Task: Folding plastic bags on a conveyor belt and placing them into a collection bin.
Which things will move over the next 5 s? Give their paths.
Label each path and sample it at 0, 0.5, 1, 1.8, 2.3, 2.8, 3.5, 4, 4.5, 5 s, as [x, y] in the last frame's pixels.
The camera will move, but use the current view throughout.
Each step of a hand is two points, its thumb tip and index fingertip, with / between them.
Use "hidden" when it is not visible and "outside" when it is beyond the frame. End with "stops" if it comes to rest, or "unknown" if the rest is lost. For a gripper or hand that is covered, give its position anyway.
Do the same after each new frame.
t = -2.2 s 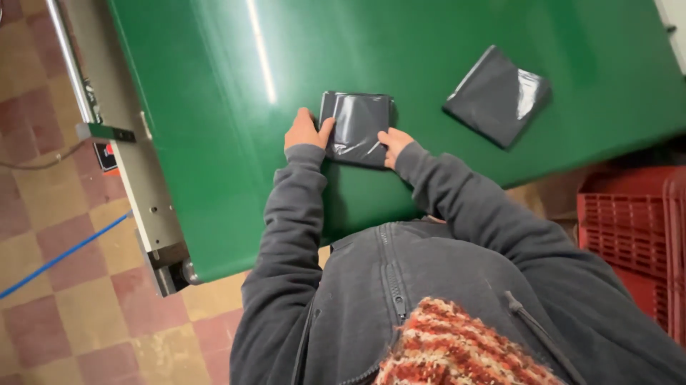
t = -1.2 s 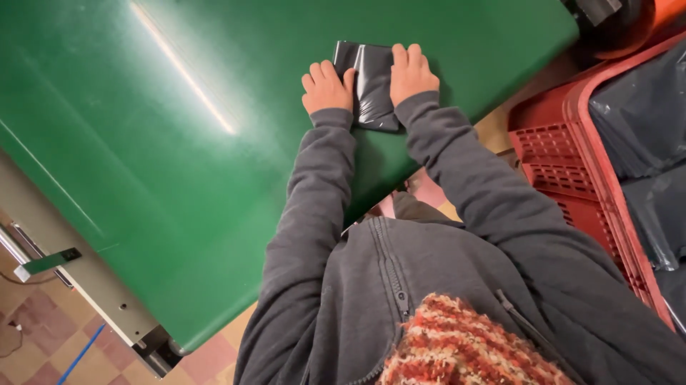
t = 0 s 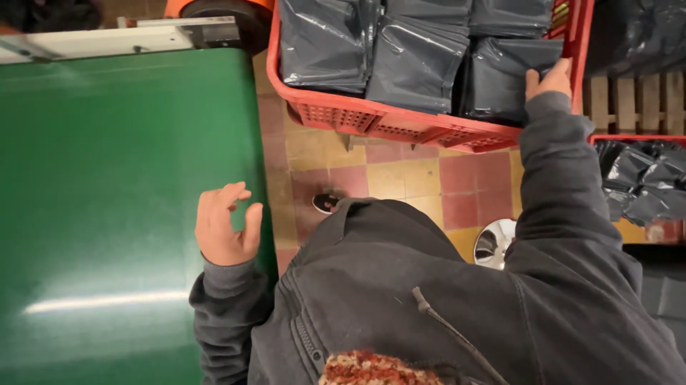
dark gray plastic bag: hidden hidden outside outside [126, 138] [97, 185] [152, 153] [129, 159] [151, 154] [154, 145]
left hand: [257, 202]/[241, 184] [250, 246]/[240, 240] [234, 256]/[227, 254] [238, 252]/[194, 236] [234, 246]/[191, 226] [171, 298]/[171, 285] [62, 197]/[64, 203] [69, 210]/[105, 181] [125, 221]/[114, 214] [196, 209]/[185, 207]
right hand: [531, 69]/[555, 59] [359, 96]/[356, 77] [237, 142]/[222, 125] [241, 111]/[249, 70] [259, 112]/[274, 67] [246, 98]/[245, 86] [89, 81]/[55, 43] [68, 99]/[46, 88] [201, 94]/[183, 101] [198, 137]/[163, 131]

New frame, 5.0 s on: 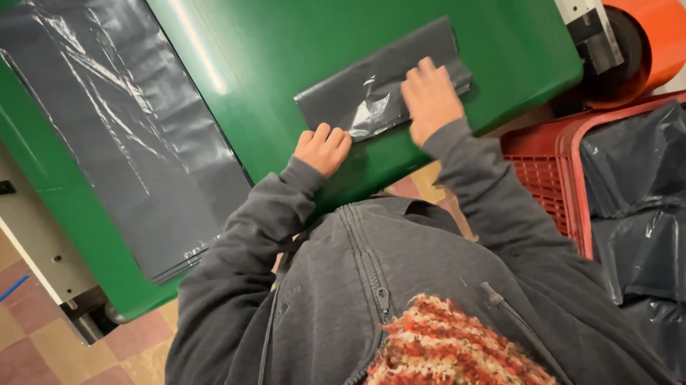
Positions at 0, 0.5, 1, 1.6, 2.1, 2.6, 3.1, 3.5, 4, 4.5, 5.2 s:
dark gray plastic bag: [381, 83] [409, 103] [413, 106] [379, 115] [379, 115] [379, 115] [379, 115] [379, 115] [379, 115] [379, 115] [363, 126]
dark gray plastic bag: [116, 128] [116, 128] [116, 128] [127, 160] [122, 143] [171, 104] [175, 107] [155, 123] [143, 141] [214, 133] [358, 125]
left hand: [343, 148]/[342, 141] [360, 73]/[376, 107] [381, 99]/[363, 97] [215, 264]/[175, 239] [162, 278]/[149, 265] [17, 95]/[15, 92] [32, 82]/outside [3, 126]/[69, 109] [104, 211]/[92, 203] [117, 128]/[148, 144] [315, 122]/[299, 110]
right hand: [413, 109]/[403, 83] [430, 137]/[426, 129] [456, 114]/[461, 117] [210, 226]/[187, 194] [215, 230]/[201, 227] [171, 43]/[165, 23] [153, 36]/[150, 4] [153, 111]/[135, 107] [154, 184]/[118, 169] [223, 170]/[221, 168] [374, 134]/[401, 121]

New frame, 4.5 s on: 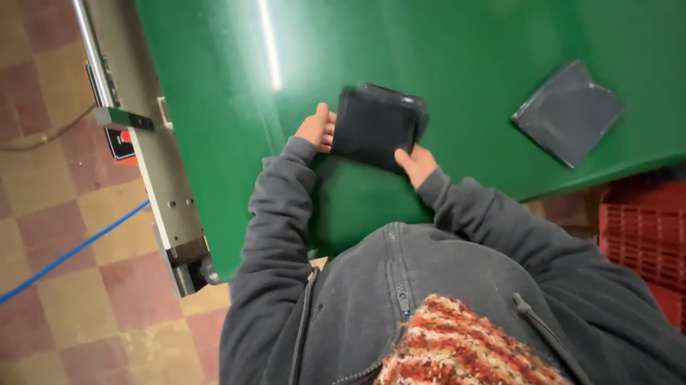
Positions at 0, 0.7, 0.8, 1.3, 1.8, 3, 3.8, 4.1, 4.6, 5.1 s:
dark gray plastic bag: [567, 113] [547, 137] [554, 134] [538, 162] outside hidden hidden hidden hidden hidden
dark gray plastic bag: [377, 127] [572, 136] [580, 133] [577, 163] outside hidden hidden hidden hidden hidden
dark gray plastic bag: hidden hidden hidden hidden hidden [512, 80] [533, 130] [558, 131] [510, 126] [491, 115]
left hand: [325, 104]/[341, 124] [537, 120]/[522, 107] [548, 115]/[530, 105] [549, 149]/[547, 137] [648, 261]/[682, 246] [548, 243]/[548, 222] [521, 244]/[521, 212] [512, 224]/[511, 216] [445, 122]/[436, 119] [417, 76]/[403, 71]
right hand: [397, 159]/[393, 157] [595, 140]/[628, 131] [611, 134]/[656, 123] [586, 163]/[643, 116] outside outside [599, 174]/[629, 159] [657, 154]/[673, 128] [623, 111]/[618, 94] [521, 59]/[532, 24]

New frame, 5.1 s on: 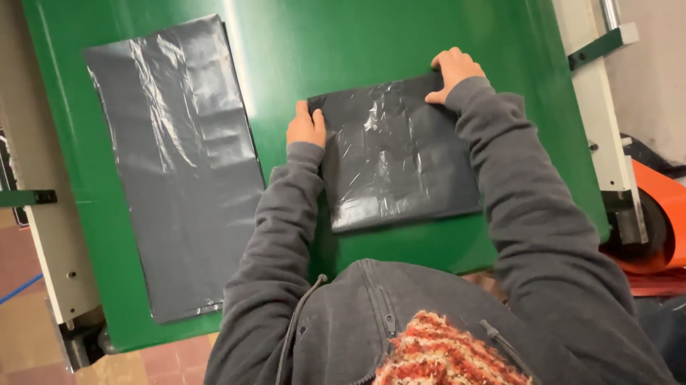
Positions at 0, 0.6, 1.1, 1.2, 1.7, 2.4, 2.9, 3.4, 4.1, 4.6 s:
dark gray plastic bag: [399, 152] [391, 185] [402, 190] [405, 194] [452, 194] [388, 226] stops
dark gray plastic bag: [175, 166] [175, 166] [175, 166] [175, 166] [175, 166] [209, 180] [214, 157] [264, 161] [273, 159] [272, 150]
left hand: [319, 110]/[307, 103] [291, 163]/[334, 158] [352, 230]/[350, 221] [364, 234]/[359, 231] [415, 168]/[411, 186] [295, 290]/[263, 258] [233, 288]/[223, 280] [163, 288]/[157, 278] [141, 143]/[118, 136] [144, 150]/[196, 148]
right hand: [427, 96]/[436, 62] [454, 186]/[446, 180] [421, 228]/[411, 205] [402, 242]/[392, 215] [465, 225]/[464, 217] [339, 258]/[327, 244] [251, 281]/[220, 266] [326, 232]/[324, 227] [264, 113]/[267, 86] [255, 122]/[253, 114]

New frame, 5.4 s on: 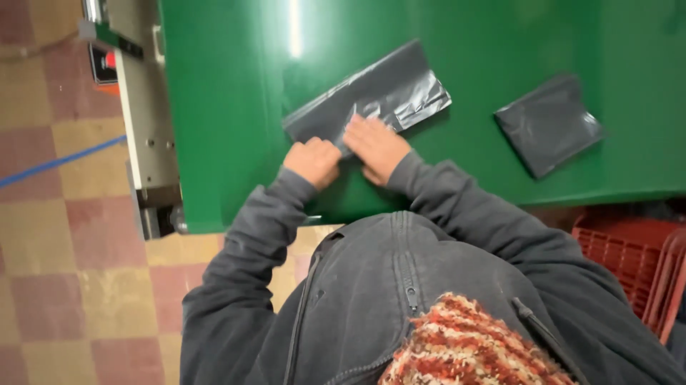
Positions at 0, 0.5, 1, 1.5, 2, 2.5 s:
dark gray plastic bag: [549, 125] [549, 125] [549, 125] [540, 121] [527, 132] [548, 190]
dark gray plastic bag: [368, 102] [385, 106] [381, 118] [510, 118] [503, 134] [481, 176]
left hand: [331, 159]/[329, 155] [357, 90]/[345, 98] [370, 93]/[360, 82] [515, 78]/[499, 69] [520, 97]/[505, 86] [542, 179]/[541, 160]
right hand: [368, 161]/[351, 137] [407, 122]/[406, 124] [401, 133]/[401, 127] [552, 126]/[600, 99] [546, 135]/[567, 123] [527, 182]/[557, 153]

